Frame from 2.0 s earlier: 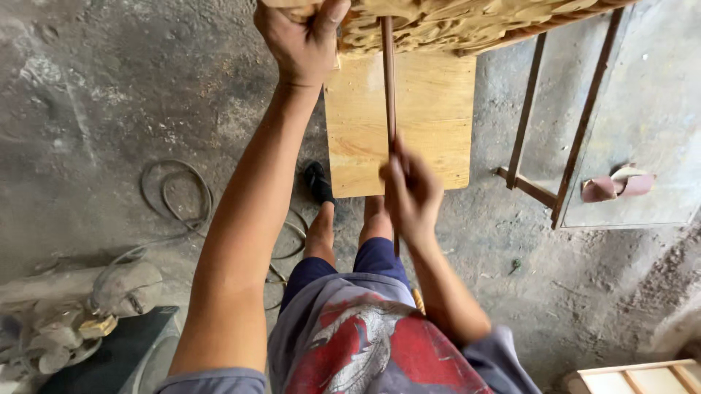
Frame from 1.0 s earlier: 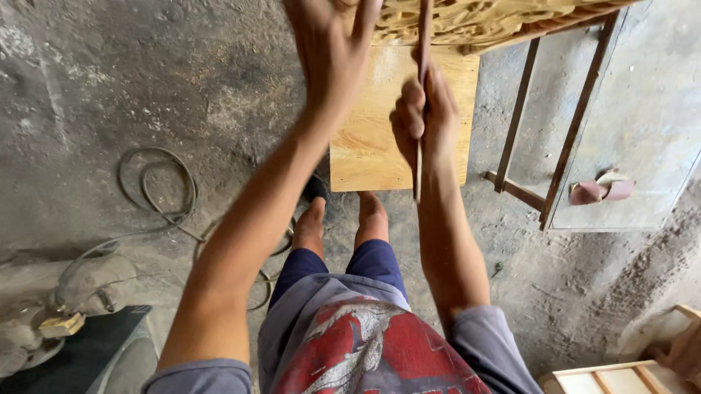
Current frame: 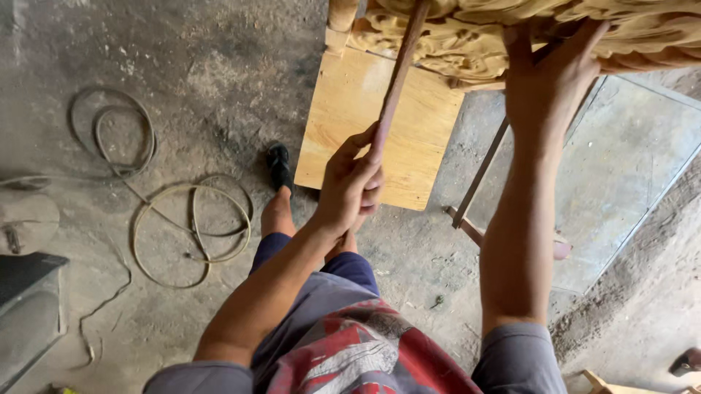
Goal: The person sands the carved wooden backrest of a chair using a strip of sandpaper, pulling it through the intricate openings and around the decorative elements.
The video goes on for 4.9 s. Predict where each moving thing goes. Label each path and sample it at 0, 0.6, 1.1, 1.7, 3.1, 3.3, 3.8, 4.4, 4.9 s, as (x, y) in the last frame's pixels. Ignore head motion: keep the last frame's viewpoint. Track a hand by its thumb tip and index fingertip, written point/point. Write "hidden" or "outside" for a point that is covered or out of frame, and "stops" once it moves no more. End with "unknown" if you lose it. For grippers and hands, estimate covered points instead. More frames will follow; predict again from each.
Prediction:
long reddish-brown sandpaper stick: (388, 112) (397, 94) (391, 67) (385, 75) (404, 44) (409, 84) (395, 45) (398, 46) (386, 80)
left hand: (382, 140)/(389, 112) (391, 99)/(408, 81) (391, 65)/(399, 97) (379, 83)/(402, 73) (409, 43)/(405, 11) (408, 114)/(400, 90) (399, 59)/(395, 33) (407, 54)/(402, 69) (375, 108)/(392, 77)
right hand: (519, 41)/(567, 17) (517, 30)/(570, 5) (524, 21)/outside (490, 30)/(539, 16) (511, 16)/outside (524, 3)/outside (513, 11)/outside (515, 12)/outside (520, 2)/outside

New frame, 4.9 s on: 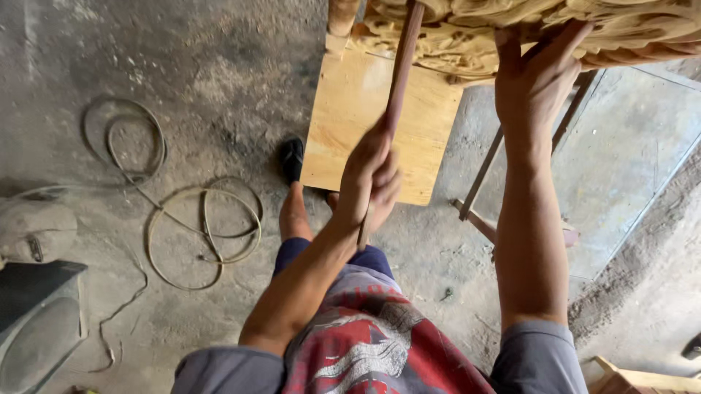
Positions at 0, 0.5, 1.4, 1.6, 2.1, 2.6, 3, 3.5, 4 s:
long reddish-brown sandpaper stick: (392, 115) (403, 74) (398, 129) (401, 86) (389, 103) (402, 79) (390, 99) (393, 118) (382, 70)
left hand: (383, 140)/(397, 112) (401, 81)/(415, 66) (397, 149)/(399, 124) (405, 90)/(404, 63) (387, 133)/(384, 94) (407, 71)/(398, 35) (387, 108)/(397, 78) (387, 145)/(387, 111) (393, 63)/(391, 36)
right hand: (509, 48)/(571, 20) (510, 46)/(552, 31) (500, 39)/(544, 41) (511, 49)/(541, 38) (514, 43)/(562, 25) (508, 51)/(558, 29) (505, 33)/(574, 16) (519, 29)/outside (509, 35)/(578, 19)

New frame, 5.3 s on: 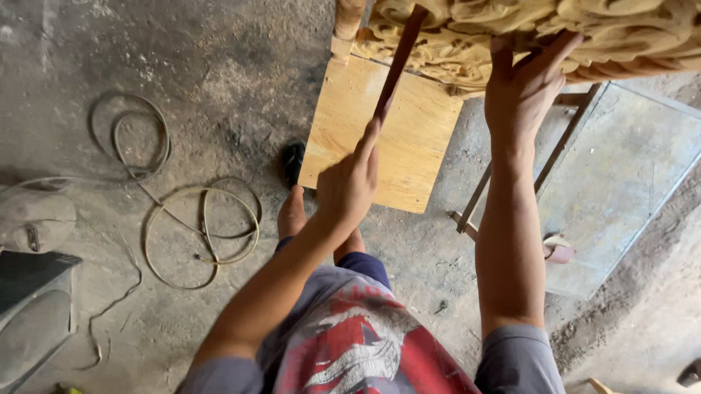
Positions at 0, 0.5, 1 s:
long reddish-brown sandpaper stick: (379, 115) (399, 74) (358, 93)
left hand: (379, 139)/(372, 105) (411, 63)/(409, 34) (356, 129)/(353, 97)
right hand: (510, 44)/(560, 26) (503, 48)/(575, 22) (479, 20)/(533, 5)

